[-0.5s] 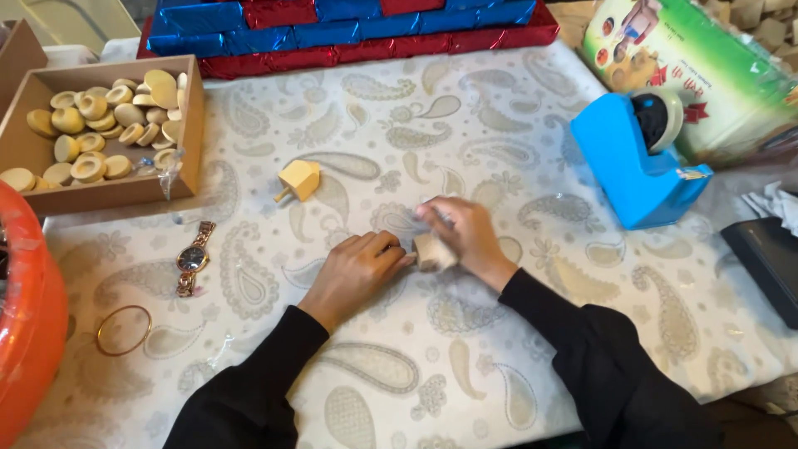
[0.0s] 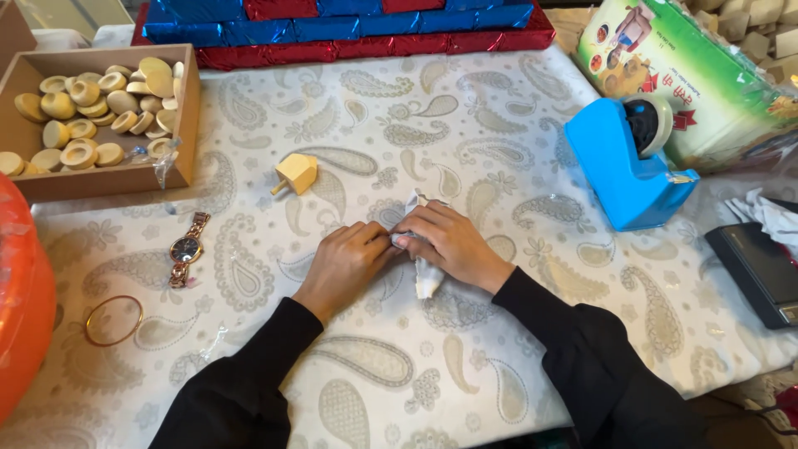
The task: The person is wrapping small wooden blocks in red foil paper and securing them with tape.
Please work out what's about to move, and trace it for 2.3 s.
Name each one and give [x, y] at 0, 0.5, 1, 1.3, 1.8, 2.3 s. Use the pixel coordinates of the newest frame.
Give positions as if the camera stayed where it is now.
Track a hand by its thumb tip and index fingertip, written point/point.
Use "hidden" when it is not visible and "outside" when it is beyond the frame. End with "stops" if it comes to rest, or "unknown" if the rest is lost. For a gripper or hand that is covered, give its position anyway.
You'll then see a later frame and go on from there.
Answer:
white cloth rag: [423, 256] [428, 252] [423, 230] [434, 251] [515, 198] [536, 189]
left hand: [397, 254]/[385, 252] [407, 261]/[393, 256] [393, 256]/[383, 250] [400, 264]/[390, 255] [405, 258]/[401, 241] [485, 267]/[485, 252]
right hand: [403, 245]/[402, 234] [407, 219]/[396, 216] [425, 232]/[410, 214] [418, 222]/[404, 211] [528, 169]/[506, 150] [565, 141]/[525, 143]

